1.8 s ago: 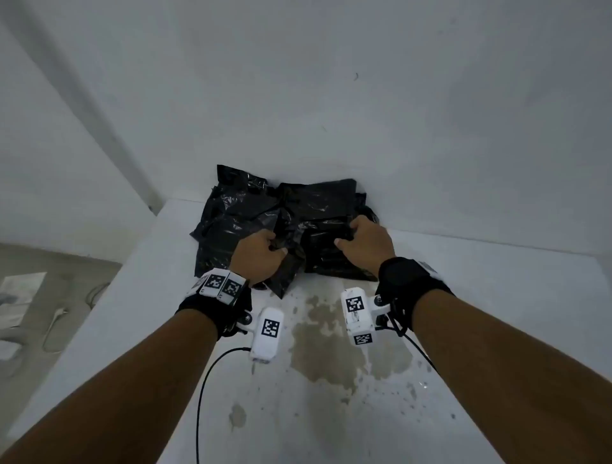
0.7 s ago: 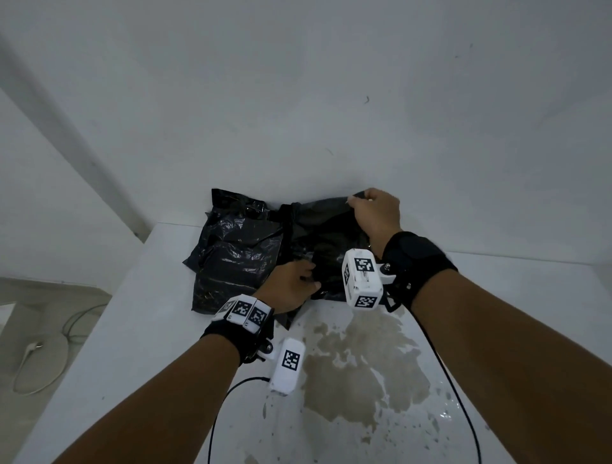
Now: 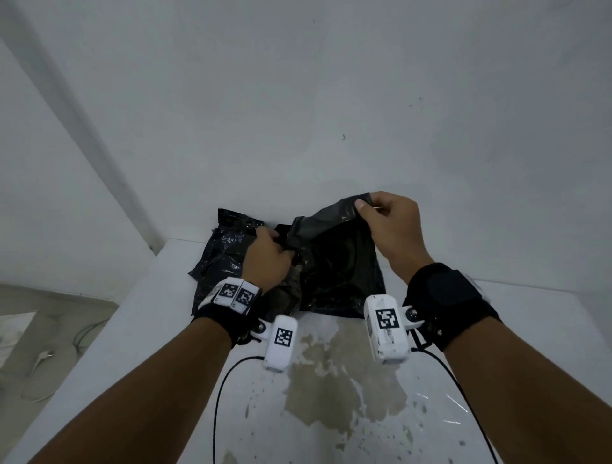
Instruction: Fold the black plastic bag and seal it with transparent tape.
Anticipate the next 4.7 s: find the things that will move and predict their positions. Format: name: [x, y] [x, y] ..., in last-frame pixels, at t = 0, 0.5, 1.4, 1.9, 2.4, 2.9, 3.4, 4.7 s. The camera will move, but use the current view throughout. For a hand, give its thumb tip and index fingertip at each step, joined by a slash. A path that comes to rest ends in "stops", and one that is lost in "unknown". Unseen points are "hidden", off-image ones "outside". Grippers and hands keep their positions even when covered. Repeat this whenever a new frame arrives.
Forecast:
black plastic bag: [330, 244] [367, 281] [340, 363] [334, 373] [329, 398] [325, 400] [316, 409] [317, 403]
left hand: [291, 250]/[275, 236] [318, 256]/[325, 248] [312, 333]/[310, 330] [308, 329]/[306, 349] [306, 374]/[303, 372] [286, 371]/[275, 392] [283, 388]/[283, 383] [288, 395]/[274, 375]
right hand: [359, 202]/[352, 205] [429, 230]/[420, 230] [385, 392]/[370, 374] [353, 376]/[349, 363] [348, 382]/[353, 372] [364, 382]/[366, 390] [345, 389]/[348, 389] [344, 389]/[349, 379]

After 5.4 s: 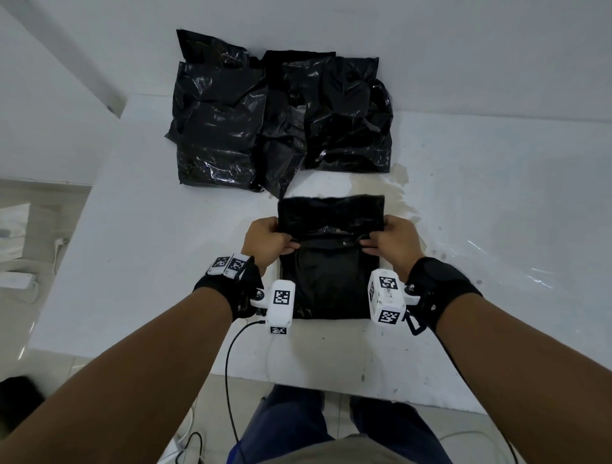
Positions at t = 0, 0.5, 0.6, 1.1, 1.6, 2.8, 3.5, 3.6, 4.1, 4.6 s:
black plastic bag: [331, 258] [331, 277] [330, 277] [330, 278] [330, 279] [332, 276] [339, 255] [336, 257] [340, 256] [342, 253]
left hand: [285, 240]/[292, 232] [294, 223]/[290, 236] [298, 233]/[285, 237] [298, 267]/[289, 266] [299, 281]/[285, 278] [292, 276]/[280, 284] [298, 252]/[300, 255] [303, 256]/[294, 263] [306, 252]/[297, 258] [327, 257]/[313, 247]
right hand: [374, 237]/[366, 229] [372, 215]/[370, 229] [367, 228]/[369, 230] [362, 267]/[371, 265] [368, 274]/[379, 275] [364, 287]/[374, 291] [370, 261]/[374, 274] [366, 262]/[370, 274] [366, 261]/[370, 270] [369, 259]/[374, 267]

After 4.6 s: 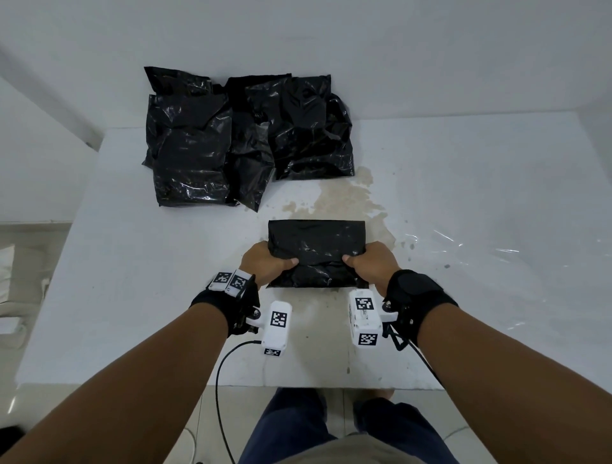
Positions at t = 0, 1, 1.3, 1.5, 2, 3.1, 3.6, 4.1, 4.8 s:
black plastic bag: [317, 254] [330, 239] [352, 231] [344, 243] [324, 258] [323, 257] [323, 259] [326, 256] [411, 211]
left hand: [301, 258]/[290, 252] [313, 250]/[311, 231] [334, 238]/[330, 219] [322, 252]/[319, 238] [289, 270]/[277, 279] [309, 267]/[288, 268] [308, 268]/[287, 270] [307, 263]/[295, 263] [398, 211]/[376, 203]
right hand: [343, 256]/[348, 264] [360, 244]/[359, 240] [380, 243]/[378, 237] [374, 252]/[373, 247] [365, 257]/[376, 265] [337, 261]/[370, 248] [340, 262]/[363, 254] [350, 263]/[368, 269] [453, 228]/[463, 249]

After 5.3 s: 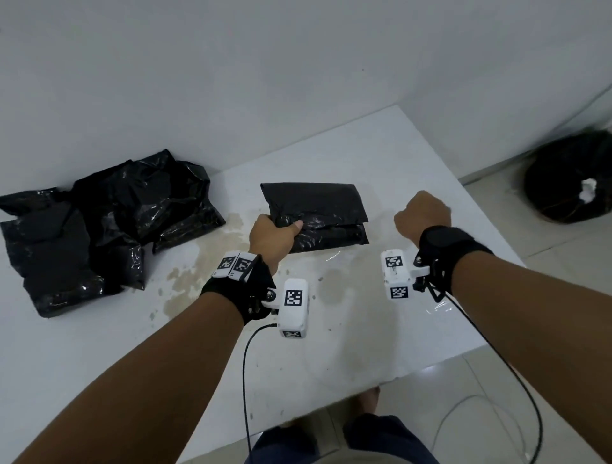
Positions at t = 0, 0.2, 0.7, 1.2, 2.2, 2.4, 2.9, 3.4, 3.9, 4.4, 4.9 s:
black plastic bag: [317, 216] [323, 209] [329, 208] [331, 209] [340, 208] [334, 209] [329, 206] [310, 208] [231, 233] [162, 307] [160, 336]
left hand: [302, 219]/[288, 221] [311, 211]/[292, 215] [313, 212]/[296, 214] [314, 213]/[301, 216] [322, 212]/[309, 212] [313, 212]/[303, 213] [310, 209]/[297, 210] [293, 211]/[284, 213] [224, 237]/[216, 235] [159, 316]/[159, 312] [163, 349]/[138, 351]
right hand: [405, 217]/[414, 212] [427, 213]/[447, 197] [436, 210]/[452, 203] [442, 211]/[447, 219] [445, 203]/[440, 209] [441, 204]/[437, 209] [435, 169]/[443, 169] [400, 147]/[404, 149] [306, 159]/[310, 161] [181, 212]/[194, 219] [124, 247]/[136, 251]

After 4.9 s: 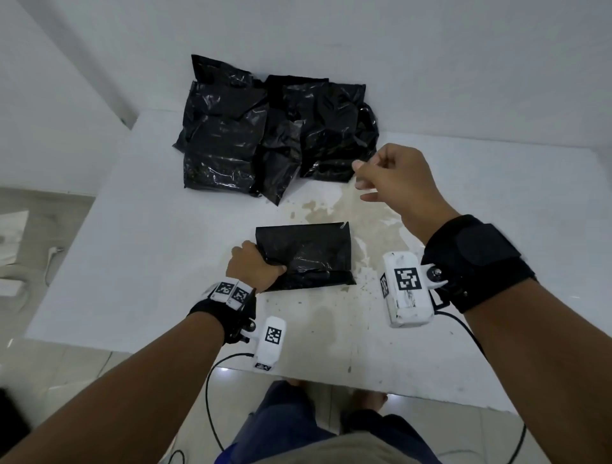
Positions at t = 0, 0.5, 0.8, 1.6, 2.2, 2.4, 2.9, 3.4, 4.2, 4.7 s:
strip of transparent tape: [356, 196] [325, 206] [319, 204] [298, 199] [302, 219] [301, 240] [306, 258] [305, 260] [304, 265] [304, 267]
left hand: [288, 268]/[258, 257] [284, 260]/[294, 254] [278, 255]/[289, 253] [271, 172]/[303, 203] [257, 233]/[251, 236] [253, 244]/[248, 246] [257, 257]/[250, 258] [257, 259]/[248, 263] [257, 267]/[247, 259] [258, 267]/[247, 259]
right hand: [357, 161]/[371, 170] [326, 168]/[342, 175] [315, 172]/[332, 178] [310, 158]/[332, 169] [343, 181]/[359, 191] [343, 218]/[356, 225] [350, 251]/[361, 256] [350, 245]/[356, 251] [346, 250]/[356, 256] [347, 251]/[357, 259]

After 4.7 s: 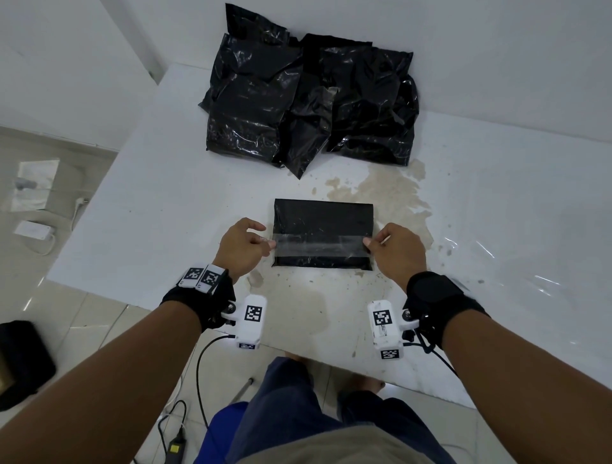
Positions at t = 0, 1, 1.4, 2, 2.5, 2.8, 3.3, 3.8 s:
left hand: [274, 241]/[263, 231] [270, 244]/[265, 237] [272, 250]/[267, 238] [286, 248]/[258, 229] [324, 259]/[286, 209] [322, 261]/[285, 206] [303, 245]/[273, 210] [318, 249]/[286, 243]
right hand: [368, 236]/[377, 245] [365, 240]/[374, 247] [366, 240]/[375, 247] [356, 249]/[385, 242] [356, 245]/[396, 237] [338, 260]/[371, 227] [323, 226]/[333, 201] [351, 213]/[394, 203]

